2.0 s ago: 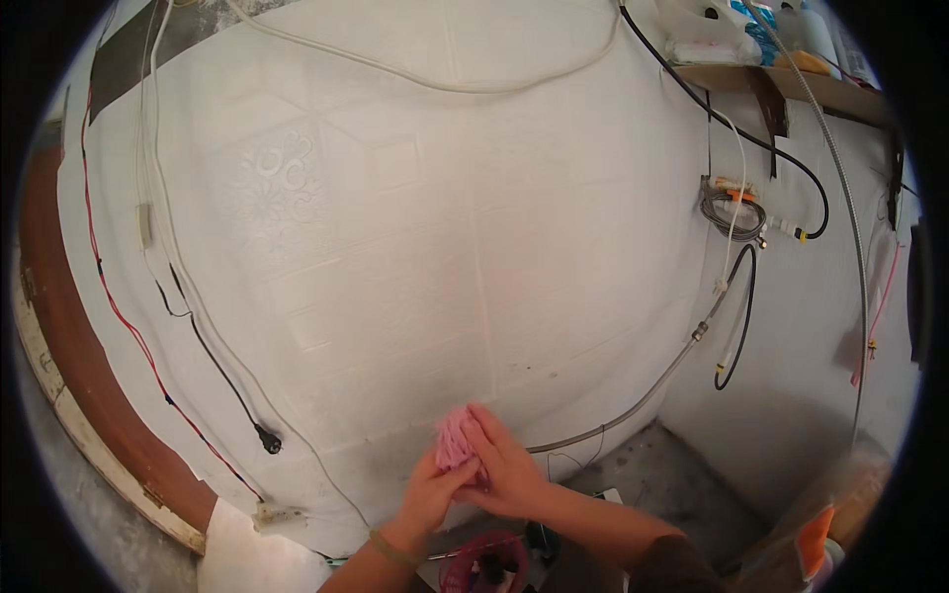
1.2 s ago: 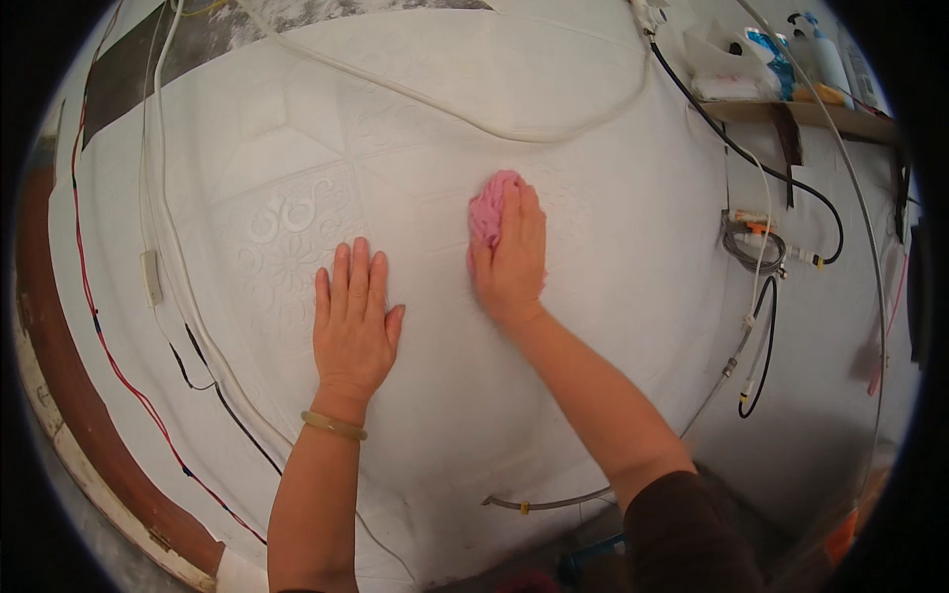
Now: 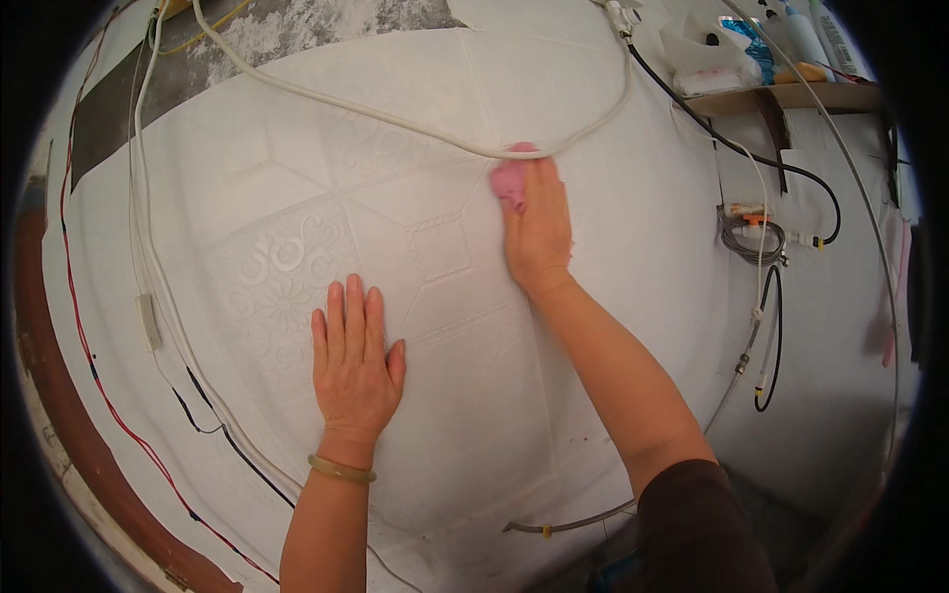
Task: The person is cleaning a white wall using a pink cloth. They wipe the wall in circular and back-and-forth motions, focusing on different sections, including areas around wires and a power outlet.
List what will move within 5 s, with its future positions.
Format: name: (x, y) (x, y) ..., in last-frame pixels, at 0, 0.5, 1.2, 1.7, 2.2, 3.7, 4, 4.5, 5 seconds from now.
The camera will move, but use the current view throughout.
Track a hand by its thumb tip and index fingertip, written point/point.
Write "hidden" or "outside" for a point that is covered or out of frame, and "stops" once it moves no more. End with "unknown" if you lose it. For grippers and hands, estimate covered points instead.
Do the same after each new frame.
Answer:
pink cloth: (515, 179) (425, 217) (460, 221) (414, 270) (453, 266) (334, 389) (332, 399) (333, 450) (392, 422)
left hand: (389, 343)/(373, 290) (388, 342)/(374, 289) (392, 340)/(379, 289) (387, 342)/(372, 290) (395, 340)/(376, 290) (279, 399)/(256, 361) stops
right hand: (501, 201)/(517, 161) (431, 242)/(436, 188) (466, 241)/(475, 195) (431, 291)/(430, 239) (465, 295)/(470, 250) (351, 410)/(329, 376) (361, 416)/(332, 385) (351, 465)/(324, 435) (406, 444)/(386, 416)

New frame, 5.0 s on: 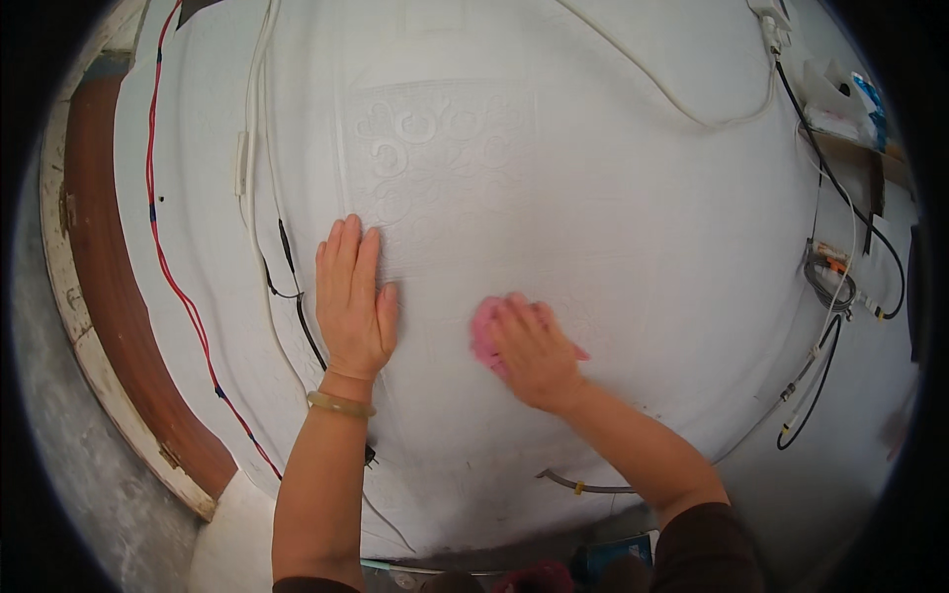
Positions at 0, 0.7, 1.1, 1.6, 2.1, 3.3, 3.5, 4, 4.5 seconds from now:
pink cloth: (491, 332) (423, 345) (503, 323) (606, 300) (598, 335) (675, 317) (649, 323) (685, 310) (693, 289)
left hand: (385, 280)/(372, 232) (384, 279)/(375, 230) (384, 280)/(371, 232) (460, 300)/(461, 251) (529, 308)/(541, 260) (537, 306)/(552, 266) (533, 308)/(547, 266) (614, 315)/(635, 279) (612, 317)/(635, 278)
right hand: (495, 359)/(488, 324) (439, 374)/(416, 335) (516, 342)/(515, 308) (604, 319)/(621, 284) (595, 353)/(609, 326) (648, 331)/(670, 305) (633, 337)/(660, 313) (672, 328)/(692, 305) (679, 312)/(698, 286)

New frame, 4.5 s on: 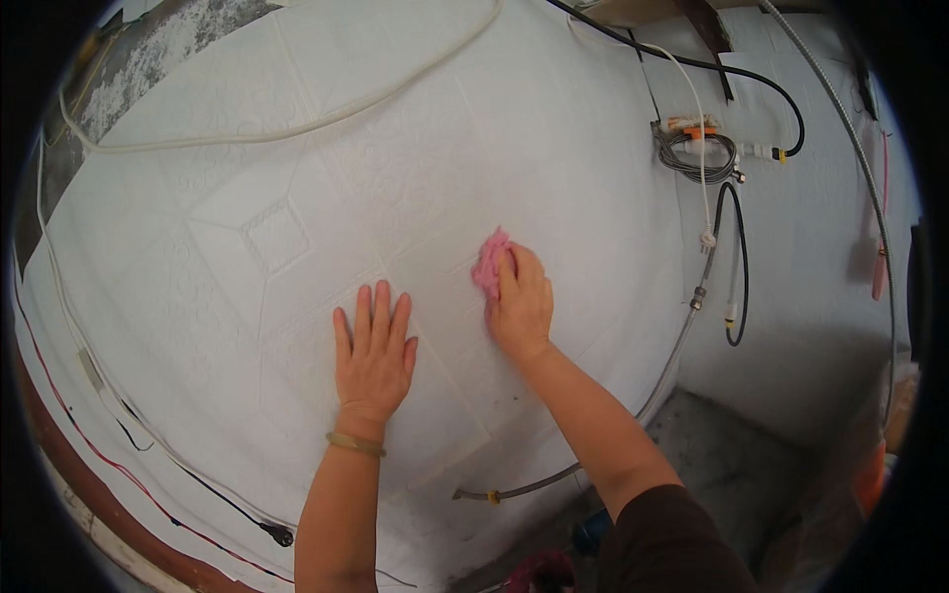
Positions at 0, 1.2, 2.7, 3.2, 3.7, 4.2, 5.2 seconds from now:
pink cloth: (492, 262) (495, 178) (421, 255) (573, 216) (556, 218) (433, 327) (475, 331)
right hand: (489, 292)/(493, 257) (475, 195)/(494, 161) (425, 276)/(425, 233) (555, 223)/(580, 199) (539, 232)/(560, 205) (431, 352)/(430, 313) (467, 354)/(473, 320)

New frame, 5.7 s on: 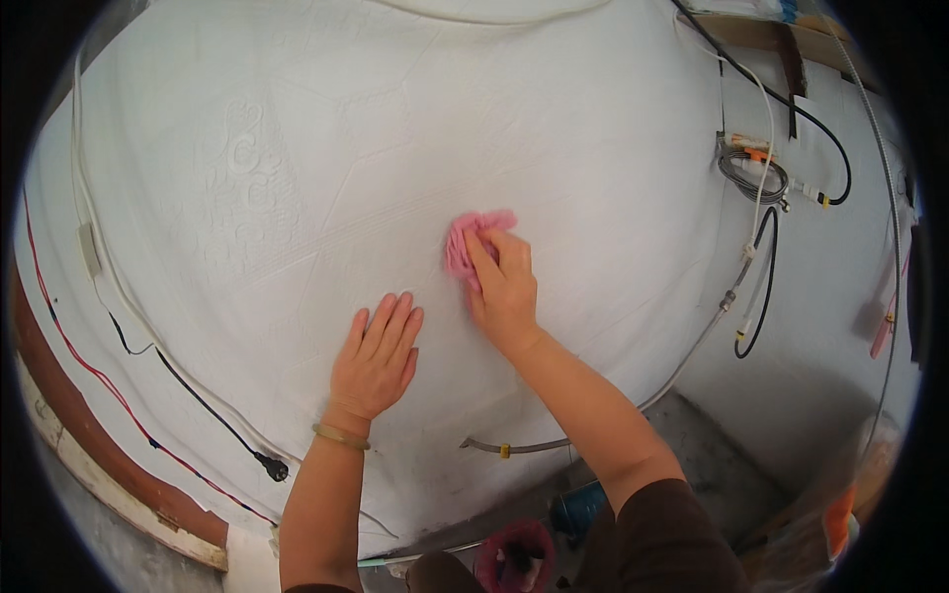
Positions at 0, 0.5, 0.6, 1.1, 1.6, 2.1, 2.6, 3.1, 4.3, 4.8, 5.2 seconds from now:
pink cloth: (472, 245) (483, 359) (491, 383) (458, 311) (458, 369) (489, 381) (458, 316) (476, 397) (430, 402) (478, 435) (439, 474)
left hand: (409, 350)/(416, 310) (407, 348)/(415, 308) (408, 347)/(416, 307) (407, 348)/(416, 307) (405, 346)/(413, 306) (407, 348)/(416, 307) (404, 348)/(414, 307) (408, 347)/(416, 306) (399, 345)/(414, 314) (398, 390)/(395, 351) (435, 497)/(388, 435)
right hand: (477, 272)/(470, 236) (489, 383)/(473, 366) (499, 403)/(482, 387) (462, 339)/(448, 319) (475, 388)/(459, 370) (493, 397)/(484, 384) (471, 344)/(459, 324) (486, 413)/(472, 401) (436, 418)/(421, 408) (474, 424)/(458, 401) (456, 465)/(426, 429)

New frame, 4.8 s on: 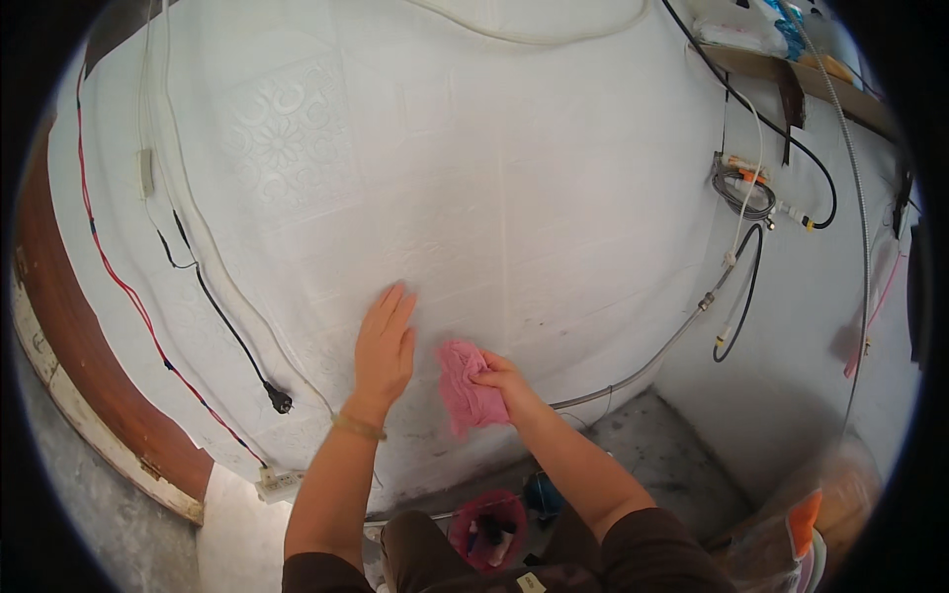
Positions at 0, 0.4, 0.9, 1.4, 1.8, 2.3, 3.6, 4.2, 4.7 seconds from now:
pink cloth: (470, 387) (434, 412) (418, 453) (365, 404) (379, 309) (401, 362) (389, 414) (346, 367) (386, 441)
left hand: (407, 333)/(409, 297) (429, 431)/(392, 373) (426, 459)/(394, 419) (368, 419)/(357, 387) (369, 328)/(377, 299) (401, 378)/(406, 360) (386, 423)/(389, 411) (333, 376)/(337, 359) (388, 448)/(389, 436)
right hand: (468, 376)/(455, 355) (450, 405)/(426, 371) (436, 454)/(416, 427) (435, 441)/(419, 421) (448, 392)/(434, 379) (458, 368)/(449, 357) (448, 406)/(438, 401) (438, 418)/(429, 412) (445, 411)/(435, 406)

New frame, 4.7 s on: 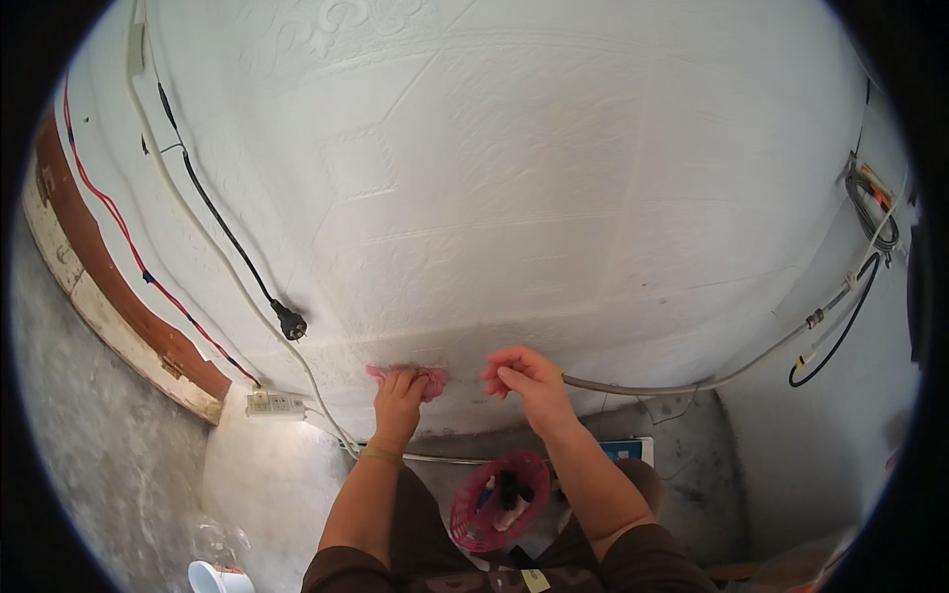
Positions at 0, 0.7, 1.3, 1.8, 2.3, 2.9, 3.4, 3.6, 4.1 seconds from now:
pink cloth: (420, 381) (428, 305) (446, 350) (450, 278) (471, 356) (439, 340) (454, 371) (459, 383) (475, 344)
left hand: (420, 388)/(426, 375) (423, 313)/(428, 299) (441, 357)/(447, 342) (436, 285)/(444, 264) (467, 365)/(476, 350) (426, 344)/(430, 330) (450, 381)/(456, 370) (453, 390)/(457, 380) (466, 353)/(473, 339)

